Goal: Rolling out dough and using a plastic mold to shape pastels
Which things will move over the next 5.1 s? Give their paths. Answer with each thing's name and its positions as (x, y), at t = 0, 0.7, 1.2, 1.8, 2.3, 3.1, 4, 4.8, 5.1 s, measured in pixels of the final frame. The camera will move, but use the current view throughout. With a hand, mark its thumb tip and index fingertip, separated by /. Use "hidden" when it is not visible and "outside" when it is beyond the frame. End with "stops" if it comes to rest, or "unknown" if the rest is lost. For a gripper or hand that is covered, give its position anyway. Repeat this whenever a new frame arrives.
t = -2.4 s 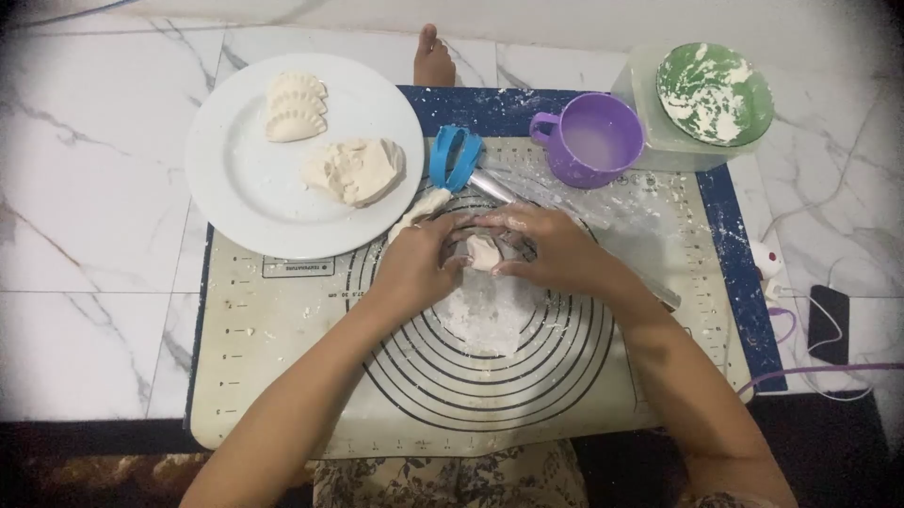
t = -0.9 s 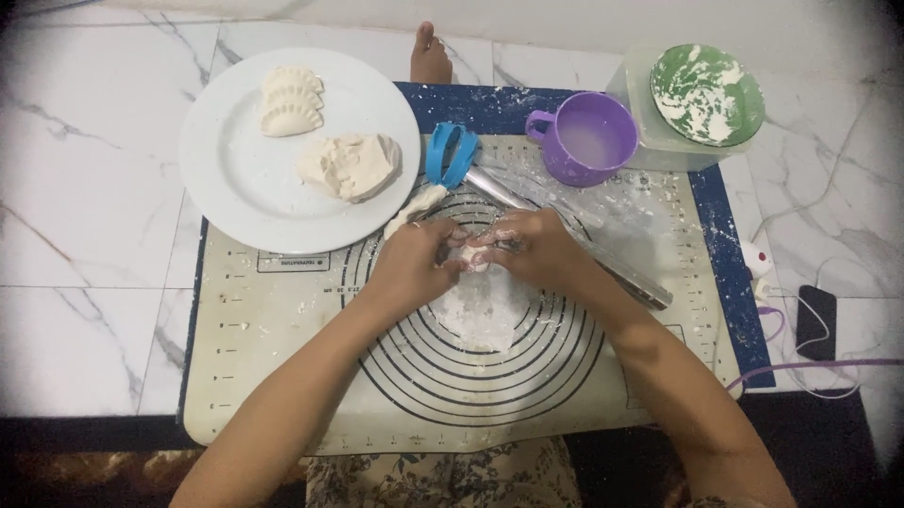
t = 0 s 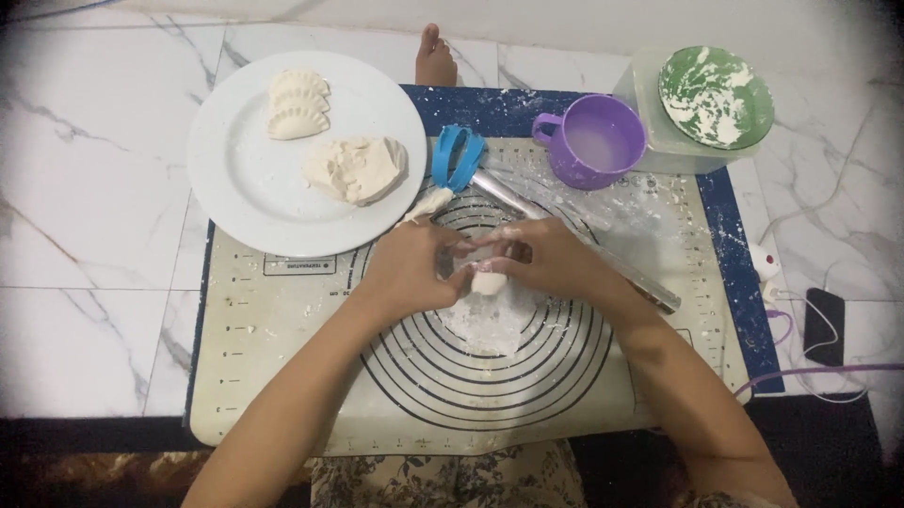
steel rolling pin: (579, 244) (579, 244) (579, 244) (579, 244) (579, 244) (564, 237) (513, 243) (516, 265) (505, 252)
left hand: (466, 271)/(464, 253) (464, 271)/(462, 252) (458, 275)/(462, 259) (436, 220)/(431, 218) (472, 270)/(474, 247) (490, 251)/(482, 241) (470, 223)/(417, 159) (486, 258)/(427, 176) (478, 227)/(420, 153)
right hand: (486, 266)/(482, 244) (489, 287)/(489, 249) (480, 284)/(487, 258) (490, 270)/(487, 260) (518, 236)/(517, 231) (582, 258)/(594, 248) (498, 233)/(514, 168) (504, 253)/(515, 185) (490, 228)/(499, 165)

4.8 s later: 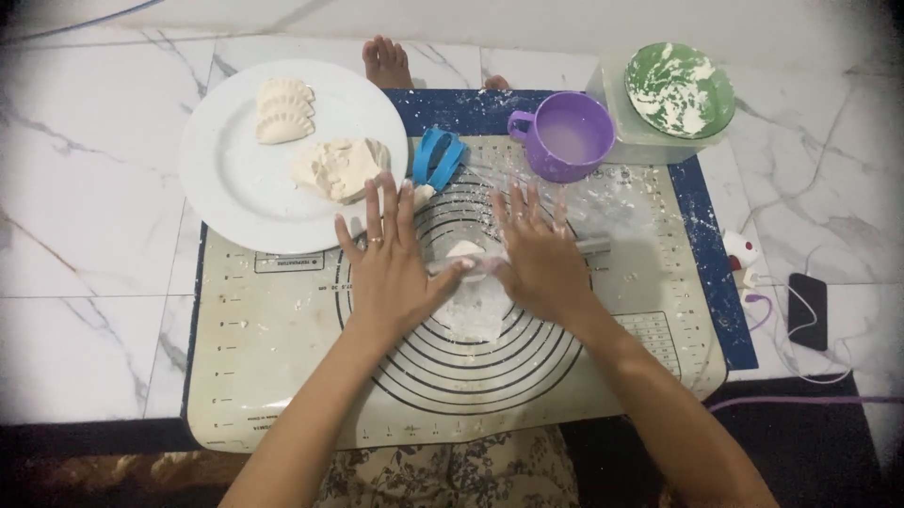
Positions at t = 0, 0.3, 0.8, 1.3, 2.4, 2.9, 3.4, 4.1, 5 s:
left hand: (466, 259)/(409, 183) (459, 230)/(402, 161) (457, 232)/(409, 163) (458, 255)/(407, 187) (466, 263)/(406, 192) (462, 261)/(402, 192) (458, 235)/(402, 171) (460, 232)/(403, 169) (475, 262)/(410, 192)
right hand: (484, 254)/(494, 189) (471, 231)/(479, 171) (480, 227)/(486, 167) (482, 249)/(486, 196) (483, 256)/(498, 205) (483, 256)/(495, 200) (479, 238)/(493, 182) (481, 229)/(491, 175) (489, 258)/(496, 205)

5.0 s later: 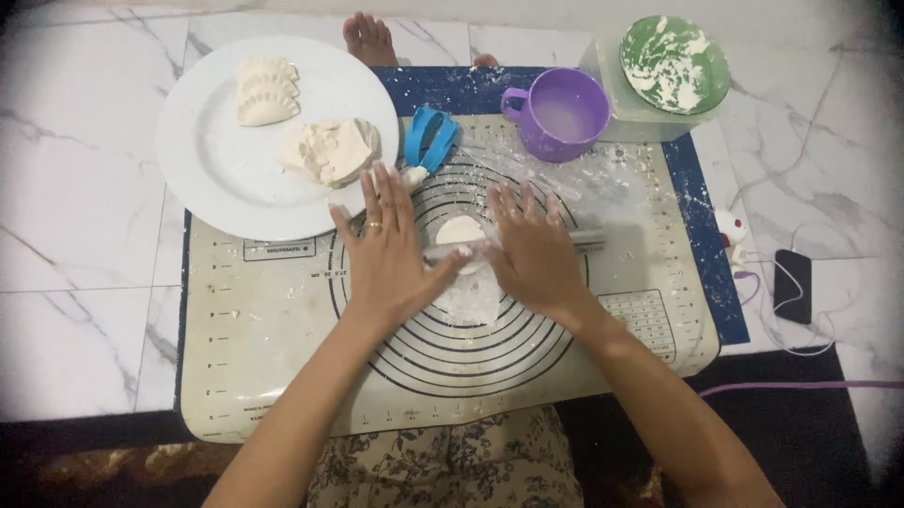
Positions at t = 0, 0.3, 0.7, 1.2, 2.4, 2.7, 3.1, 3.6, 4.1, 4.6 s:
steel rolling pin: (480, 248) (474, 243) (477, 246) (471, 231) (478, 242) (478, 236) (482, 244) (485, 242) (490, 245) (530, 224)
left hand: (468, 244)/(399, 174) (464, 240)/(401, 169) (468, 246)/(398, 173) (461, 217)/(400, 147) (465, 236)/(403, 168) (459, 225)/(407, 153) (471, 241)/(401, 173) (469, 249)/(400, 173) (476, 251)/(410, 177) (423, 187)/(371, 148)
right hand: (482, 240)/(488, 186) (475, 222)/(477, 170) (477, 236)/(485, 182) (467, 202)/(479, 142) (480, 222)/(490, 172) (477, 212)/(488, 159) (482, 233)/(491, 179) (490, 239)/(494, 181) (489, 246)/(495, 188) (536, 234)/(549, 217)

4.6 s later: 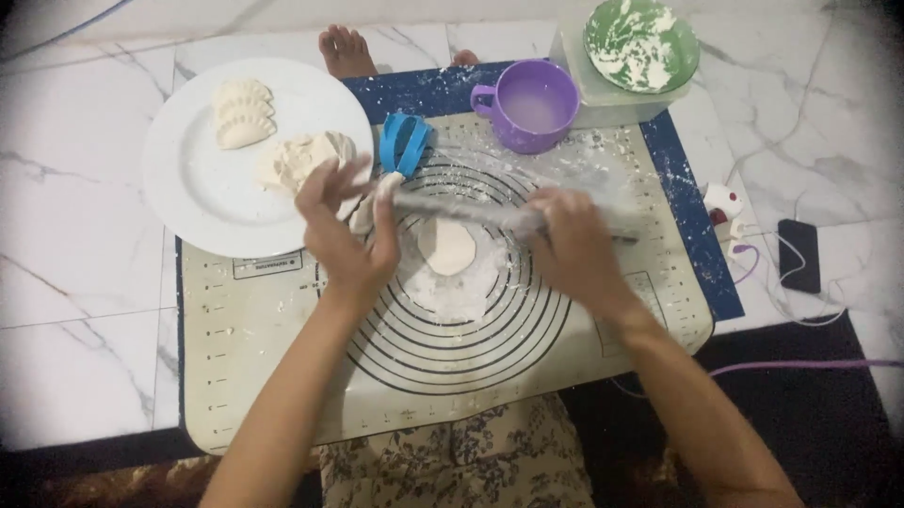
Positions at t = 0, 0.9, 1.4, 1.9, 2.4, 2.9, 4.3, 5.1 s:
small piece of white dough: (448, 246) (448, 246) (448, 246) (448, 246) (448, 246) (455, 237) (345, 174) (419, 209)
steel rolling pin: (506, 217) (542, 207) stops
blue plastic pastry mold: (404, 144) (404, 144) (404, 144) (404, 144) (404, 144) (404, 144) (405, 141) (452, 256)
clear plastic sheet: (555, 172) (525, 165) (523, 175) (528, 188) (524, 186) (525, 180) (544, 181) (544, 181)
left hand: (388, 190)/(331, 157) (465, 196)/(388, 141) (456, 195)/(379, 134) (445, 192)/(368, 129) (433, 179)/(371, 130) (454, 214)/(444, 196) (329, 163)/(313, 159) (431, 194)/(408, 175)
right hand: (514, 227)/(527, 209) (536, 179)/(539, 173) (544, 201)/(531, 186) (530, 211)/(520, 202) (516, 216)/(518, 197) (513, 207)/(521, 211) (410, 135)/(440, 148) (469, 209)/(481, 179)

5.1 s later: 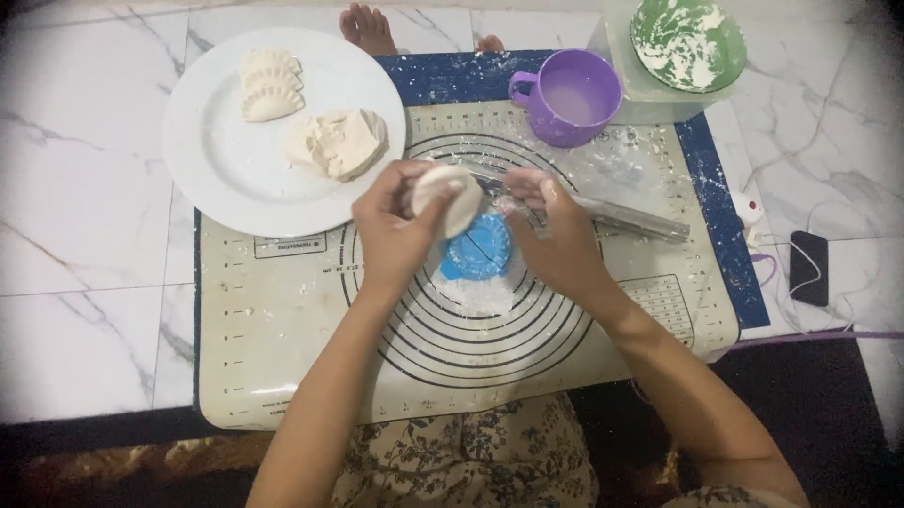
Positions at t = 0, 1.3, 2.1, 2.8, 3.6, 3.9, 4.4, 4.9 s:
small piece of white dough: (446, 199) (478, 244) (433, 153) (455, 173) (450, 186) (454, 187) (453, 173) (447, 165)
blue plastic pastry mold: (476, 248) (482, 243) (435, 143) (451, 158) (445, 173) (447, 175) (449, 165) (444, 158)
left hand: (460, 184)/(438, 163) (477, 291)/(462, 213) (406, 175)/(405, 148) (421, 170)/(433, 165) (409, 165)/(428, 186) (428, 170)/(435, 181) (444, 175)/(439, 165) (438, 173)/(427, 155)
right hand: (499, 201)/(509, 172) (494, 231)/(507, 217) (445, 134)/(458, 101) (471, 151)/(471, 129) (467, 159)/(461, 151) (462, 157)/(458, 165) (477, 148)/(471, 148) (457, 179)/(466, 148)

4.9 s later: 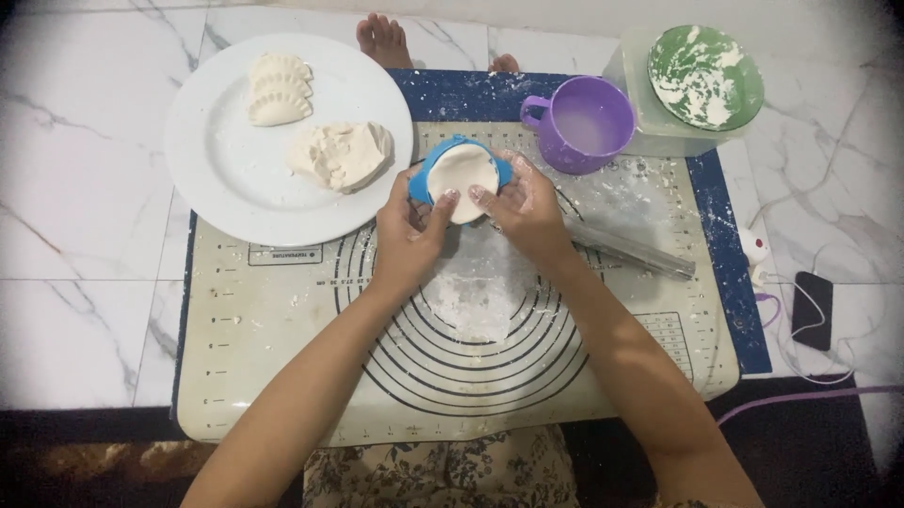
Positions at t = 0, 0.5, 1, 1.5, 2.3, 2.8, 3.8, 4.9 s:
small piece of white dough: (463, 181) (473, 233) (470, 218) (480, 189) (483, 197) (477, 188) (513, 232) (510, 233)
blue plastic pastry mold: (460, 174) (459, 209) (463, 204) (474, 182) (470, 195) (470, 198) (510, 236) (509, 241)
left hand: (454, 189)/(443, 169) (467, 196)/(464, 203) (447, 189)/(458, 197) (391, 168)/(442, 183) (458, 221)/(472, 199) (459, 212)/(467, 199) (501, 255)/(493, 221) (506, 260)/(493, 225)
right hand: (471, 194)/(483, 162) (473, 190)/(469, 176) (474, 185)/(468, 169) (482, 188)/(499, 151) (470, 192)/(493, 158) (525, 168)/(482, 148) (557, 173)/(504, 204) (546, 177)/(521, 214)

